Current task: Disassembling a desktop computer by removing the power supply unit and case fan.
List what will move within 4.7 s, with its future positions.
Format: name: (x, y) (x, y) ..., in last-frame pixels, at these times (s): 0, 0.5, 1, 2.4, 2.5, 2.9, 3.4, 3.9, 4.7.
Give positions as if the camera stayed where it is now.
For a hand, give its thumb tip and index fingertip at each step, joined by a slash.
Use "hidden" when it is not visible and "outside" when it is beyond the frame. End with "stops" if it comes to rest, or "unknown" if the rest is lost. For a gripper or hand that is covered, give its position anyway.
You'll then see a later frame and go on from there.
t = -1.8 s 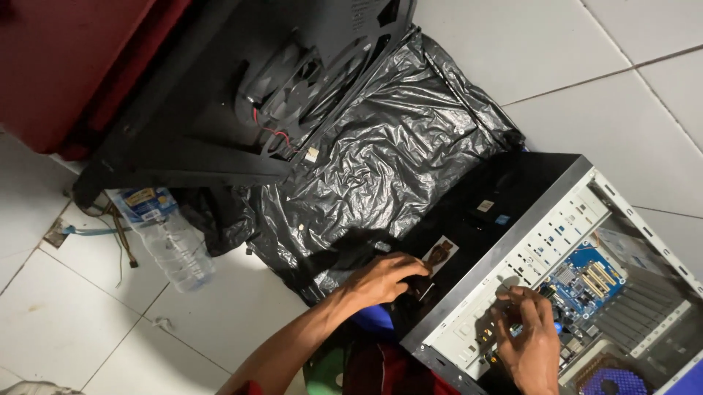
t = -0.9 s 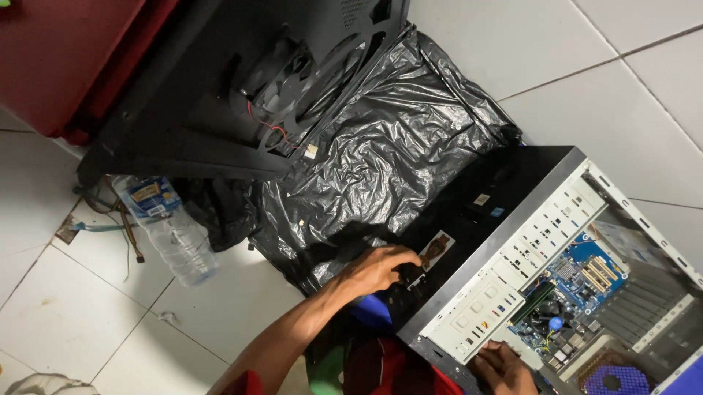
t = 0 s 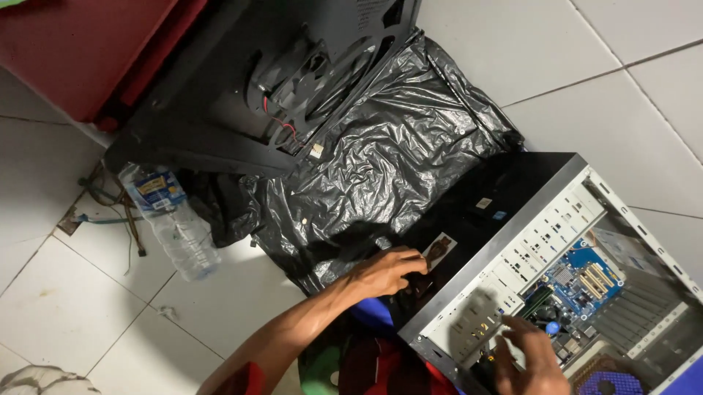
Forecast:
black case fan: hidden hidden hidden (635, 358) (635, 358) (635, 358) (599, 332) outside outside
left hand: (403, 280)/(422, 274) (389, 271)/(420, 258) (407, 266)/(416, 256) (407, 318)/(425, 292) (403, 316)/(426, 293) (386, 234)/(375, 233) (411, 319)/(397, 272) outside outside
right hand: (495, 346)/(501, 316) (419, 292)/(422, 279) (408, 281)/(418, 262) (478, 352)/(478, 337) (480, 353)/(478, 338) outside (598, 351)/(586, 352) outside outside

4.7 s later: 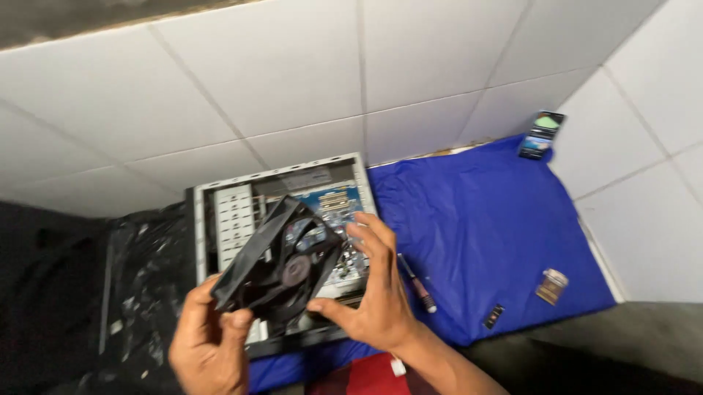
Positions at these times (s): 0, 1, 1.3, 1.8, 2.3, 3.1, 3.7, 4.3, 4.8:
black case fan: (283, 267) (189, 269) (269, 255) (365, 240) (371, 244) (370, 245) (374, 242) stops
screwdriver with red and white handle: (421, 290) (421, 290) (421, 290) (421, 290) (419, 284) (449, 273) (434, 255) (418, 252) (417, 253)
left hand: (244, 307)/(227, 280) (126, 302)/(134, 287) (259, 280)/(246, 265) (371, 263)/(357, 251) (378, 257)/(372, 251) (380, 260)/(373, 254) (385, 260)/(377, 257) stops
right hand: (311, 303)/(351, 232) (331, 278)/(322, 266) (321, 294)/(309, 281) (405, 287)/(398, 282) (420, 299)/(422, 282) (441, 281)/(440, 276) (413, 268)/(414, 263) (394, 266)/(394, 260) (395, 262)/(395, 256)

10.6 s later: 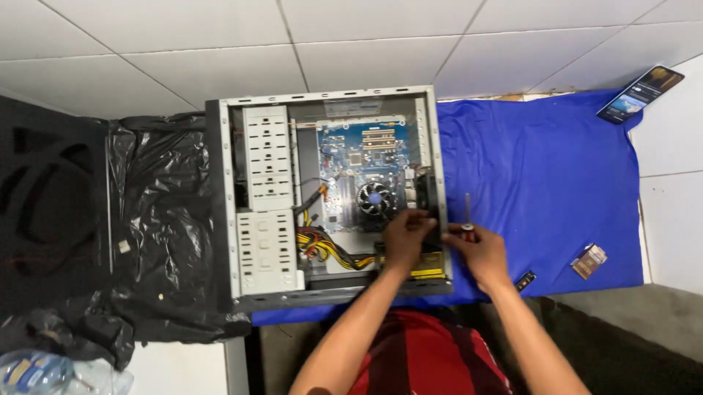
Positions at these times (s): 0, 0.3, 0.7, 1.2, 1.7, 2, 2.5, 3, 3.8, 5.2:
screwdriver with red and white handle: (468, 230) (463, 234) (461, 230) (470, 224) (471, 225) (476, 221) (515, 231) (510, 233) (510, 227) (505, 223)
left hand: (435, 221)/(426, 216) (439, 223)/(432, 216) (441, 221)/(435, 213) (436, 224)/(432, 215) (440, 232)/(436, 217) (443, 231)/(439, 215) (446, 237)/(432, 220) (446, 236)/(431, 220) (449, 235)/(433, 217) (454, 233)/(436, 214)
right hand: (444, 237)/(451, 229) (436, 239)/(447, 228) (437, 238)/(445, 227) (450, 232)/(452, 224) (456, 230)/(456, 225) (460, 231)/(458, 218) (511, 236)/(506, 225) (507, 240)/(501, 228) (508, 235)/(505, 222) (513, 221)/(505, 213)

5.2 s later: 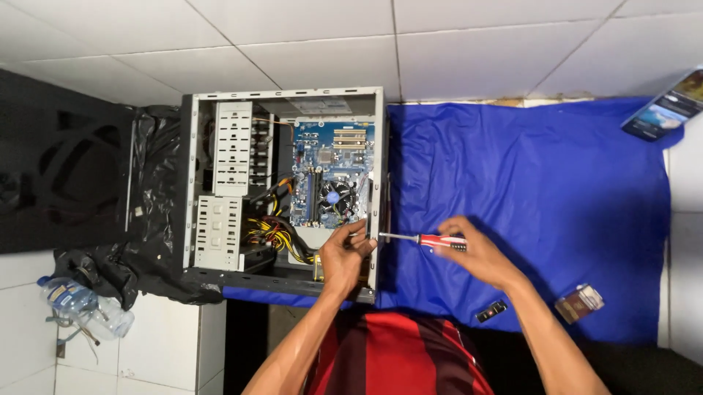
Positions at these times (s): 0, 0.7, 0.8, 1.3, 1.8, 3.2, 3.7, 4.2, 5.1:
screwdriver with red and white handle: (429, 240) (430, 237) (430, 241) (426, 245) (425, 241) (434, 212) (438, 245) stops
pink and white toothbrush: hidden hidden hidden hidden hidden hidden (391, 208) (384, 230) (384, 217)
left hand: (376, 242)/(364, 220) (376, 242)/(364, 223) (376, 242)/(365, 223) (375, 241)/(366, 221) (373, 237)/(365, 204) (375, 234)/(366, 209) (375, 232)/(368, 210) (375, 230)/(369, 204) (376, 231)/(367, 203)
right hand: (439, 239)/(436, 230) (432, 245)/(432, 233) (431, 241)/(432, 234) (426, 246)/(423, 238) (425, 246)/(422, 234) (426, 228)/(425, 216) (396, 222)/(395, 217) (395, 255)/(388, 238) (392, 237)/(387, 215)

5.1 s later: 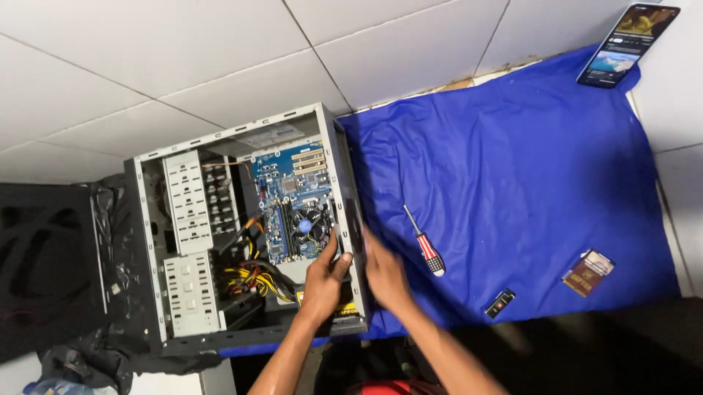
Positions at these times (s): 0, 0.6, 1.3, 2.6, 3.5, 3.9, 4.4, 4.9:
screwdriver with red and white handle: (426, 247) (426, 247) (426, 247) (423, 245) (443, 239) stops
pink and white toothbrush: (361, 233) (372, 282) (384, 310) (459, 233) stops
left hand: (349, 253)/(335, 224) (348, 255)/(334, 225) (321, 294)/(295, 295) (318, 296)/(297, 298) (324, 296)/(301, 296) (319, 294)/(298, 290) (320, 295)/(307, 286) (316, 300)/(299, 288)
right hand: (371, 253)/(361, 231) (384, 316)/(376, 285) (393, 332)/(386, 314) (425, 260)/(430, 239) (418, 253)/(421, 251) (420, 265)/(424, 264) (422, 268)/(422, 266) (422, 255)/(417, 242)

